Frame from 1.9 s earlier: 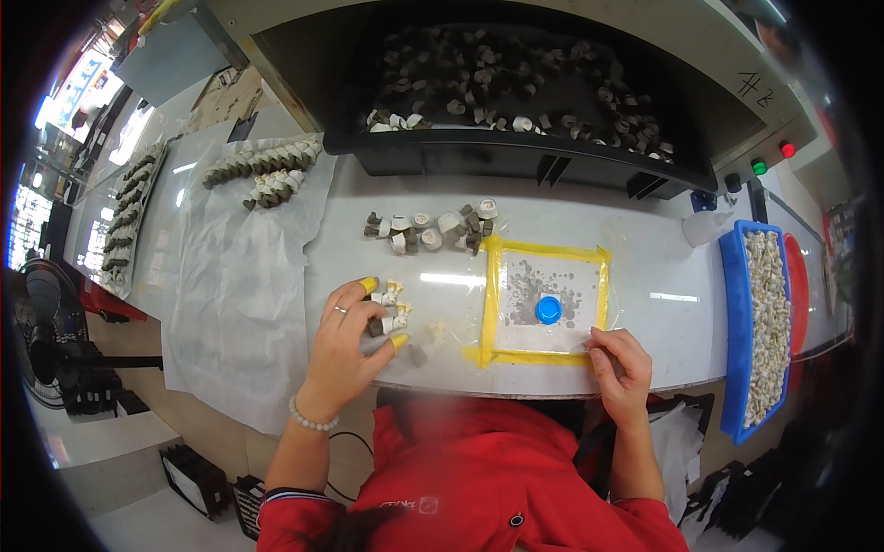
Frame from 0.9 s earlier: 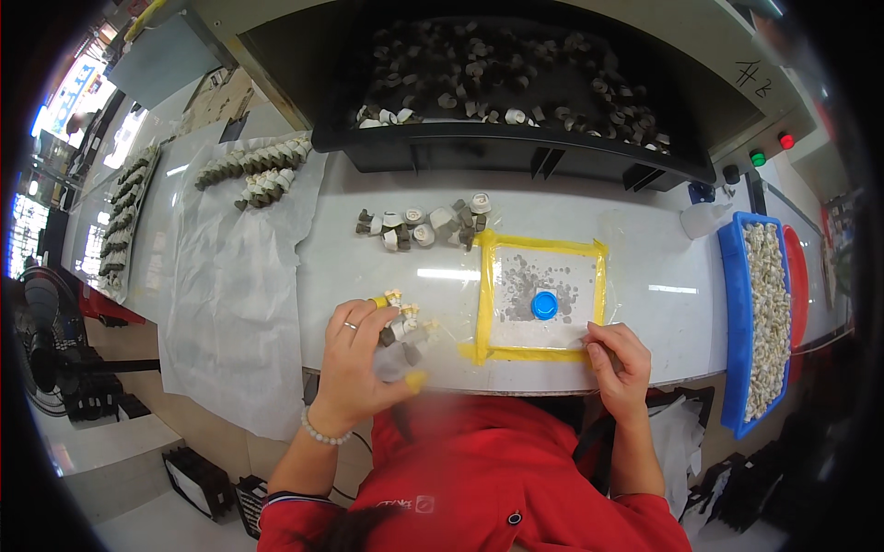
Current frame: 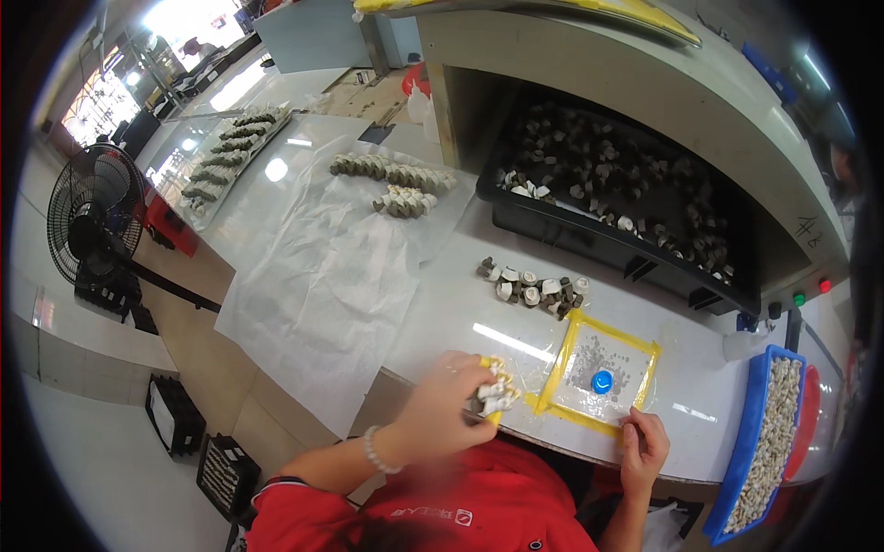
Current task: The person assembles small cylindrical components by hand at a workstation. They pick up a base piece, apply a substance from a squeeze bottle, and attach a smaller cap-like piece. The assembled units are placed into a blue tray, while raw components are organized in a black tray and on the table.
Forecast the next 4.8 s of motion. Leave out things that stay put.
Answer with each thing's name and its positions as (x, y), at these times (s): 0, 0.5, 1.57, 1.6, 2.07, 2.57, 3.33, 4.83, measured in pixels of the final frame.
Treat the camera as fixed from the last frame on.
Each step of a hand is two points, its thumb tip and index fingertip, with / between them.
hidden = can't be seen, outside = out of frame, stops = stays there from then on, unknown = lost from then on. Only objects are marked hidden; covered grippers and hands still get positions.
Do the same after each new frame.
bunch of assembled figurines: (493, 391) (324, 180) (319, 147) (316, 148) (322, 159) (324, 165) (321, 166) (328, 161)
left hand: (485, 412)/(490, 374) (330, 188)/(316, 173) (331, 147)/(322, 145) (331, 149)/(320, 145) (331, 166)/(318, 155) (322, 162)/(326, 154) (320, 159)/(322, 156) (313, 151)/(315, 145)

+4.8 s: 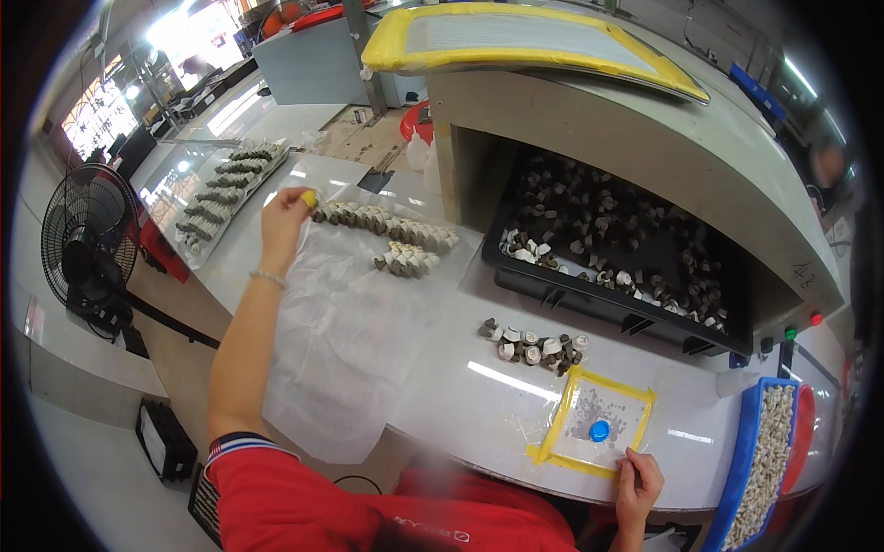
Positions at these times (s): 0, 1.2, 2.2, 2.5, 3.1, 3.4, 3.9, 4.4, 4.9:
left hand: (309, 200)/(311, 193) (368, 261)/(370, 247) (410, 275)/(420, 244) (414, 279)/(426, 251) (408, 275)/(422, 250) (404, 273)/(411, 249) (402, 272)/(411, 247) (414, 287)/(420, 252) (408, 269)/(406, 258)

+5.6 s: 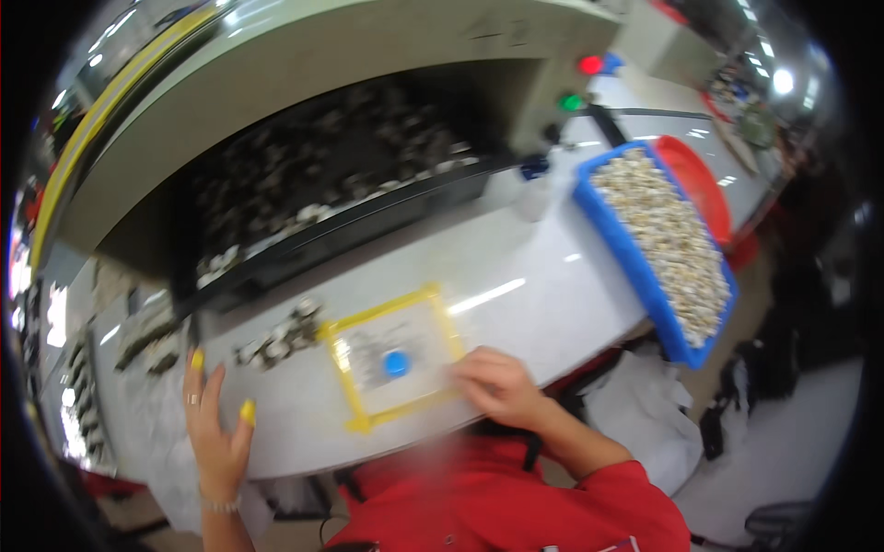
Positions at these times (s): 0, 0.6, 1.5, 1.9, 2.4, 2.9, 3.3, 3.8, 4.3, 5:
handful of white-and-gold caps: hidden hidden (655, 213) (655, 216) (658, 223) (660, 220) (659, 217) (671, 200) (485, 272) (496, 273)
left hand: (241, 407)/(218, 370) (346, 424)/(297, 385) (350, 421)/(314, 387) (342, 426)/(319, 396) (347, 429)/(326, 402) (345, 427)/(327, 402) (348, 428)/(331, 401) (352, 429)/(336, 403) (343, 429)/(327, 401) (352, 422)/(334, 396)
right hand: (463, 384)/(449, 371) (659, 223)/(680, 205) (640, 220)/(652, 208) (644, 220)/(656, 212) (646, 229)/(656, 215) (649, 225)/(658, 213) (648, 224)/(656, 208) (650, 206)/(651, 191) (489, 288)/(484, 253) (675, 258)/(692, 237)

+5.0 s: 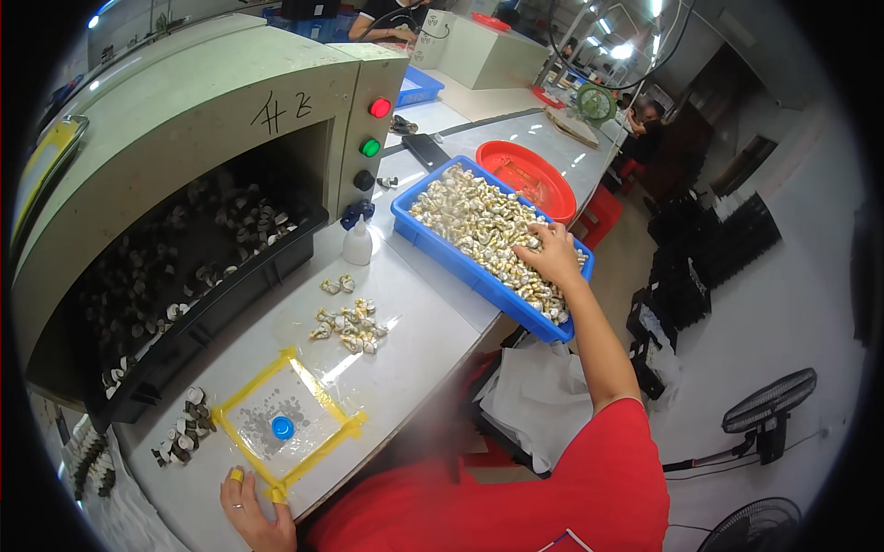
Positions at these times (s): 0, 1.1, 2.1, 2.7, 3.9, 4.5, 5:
translucent squeeze bottle: (358, 243) (358, 243) (373, 287) (381, 242) (308, 414) stops
handful of white-and-gold caps: (536, 246) (545, 215) (343, 302) stops
left hand: (274, 492)/(249, 473) (275, 500)/(249, 477) (282, 502)/(254, 482) (285, 499)/(258, 475) stops
right hand: (518, 251)/(533, 227) (532, 220)/(540, 208) (358, 302)/(353, 268) (374, 251)/(371, 232) (341, 420)/(344, 390) (330, 403)/(322, 405) unknown

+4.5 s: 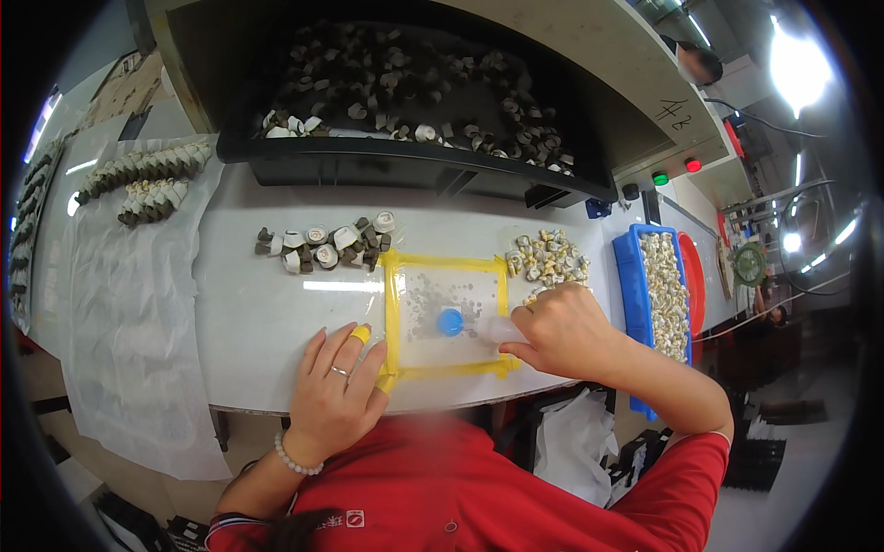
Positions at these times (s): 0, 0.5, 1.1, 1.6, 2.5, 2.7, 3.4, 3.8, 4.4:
translucent squeeze bottle: (500, 330) (501, 331) (501, 332) (496, 335) (591, 221) (599, 222) stops
white-and-olive base piece: hidden hidden hidden hidden hidden (276, 243) (296, 305) (375, 352) (386, 354)
white-and-gold cap piece: hidden hidden hidden hidden (575, 302) (575, 302) (580, 306) (483, 321) (482, 332)
left hand: (372, 386)/(378, 348) (374, 387)/(378, 349) (371, 385)/(377, 346) (365, 382)/(366, 344) (319, 357)/(314, 310) (269, 307)/(266, 239) (290, 322)/(291, 285) (361, 353)/(371, 332) (362, 334)/(387, 333)

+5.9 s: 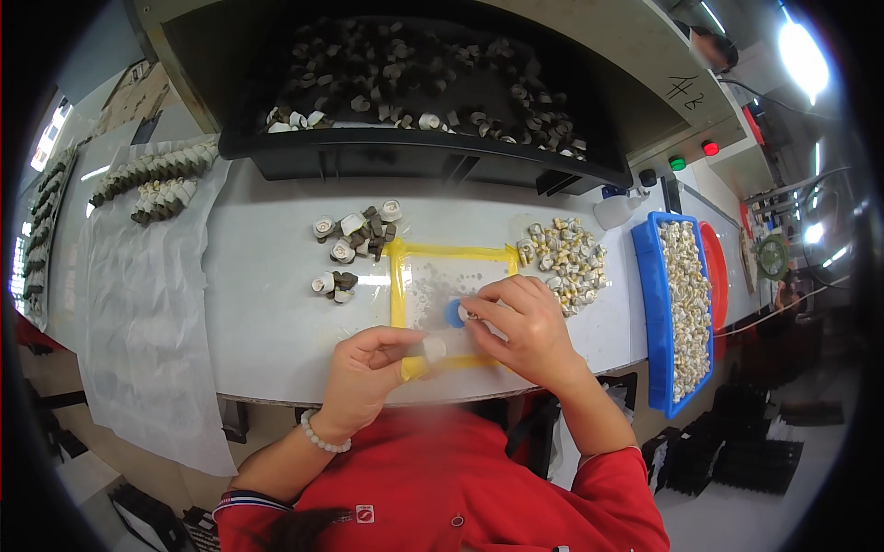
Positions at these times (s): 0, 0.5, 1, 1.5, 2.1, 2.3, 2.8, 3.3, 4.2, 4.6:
white-and-olive base piece: (430, 349) (431, 352) (430, 364) (269, 330) stops
white-and-gold cap piece: (466, 313) (453, 346) (447, 359) (275, 305) stops
white-and-olive base piece: (323, 284) (323, 284) (323, 284) (323, 284) (337, 303) (349, 326) (345, 335) (359, 359) (426, 345) (430, 351)
white-and-gold cap piece: hidden hidden hidden (541, 295) (499, 315) (502, 315) (494, 316) (461, 311) (468, 320) (452, 348)
left hand: (418, 362)/(417, 334) (416, 361)/(418, 341) (403, 375)/(406, 351) (275, 343)/(258, 311) (325, 328)/(333, 299) (337, 343)/(346, 318) (336, 349)/(342, 323) (350, 374)/(354, 346) (421, 363)/(417, 332) (420, 364)/(420, 343)
right hand: (477, 321)/(471, 307) (462, 359)/(448, 335) (485, 355)/(479, 334) (547, 309)/(540, 290) (507, 323)/(510, 304) (509, 326)/(509, 305) (496, 326)/(495, 307) (473, 324)/(466, 308) (473, 334)/(467, 311) (461, 360)/(449, 337)

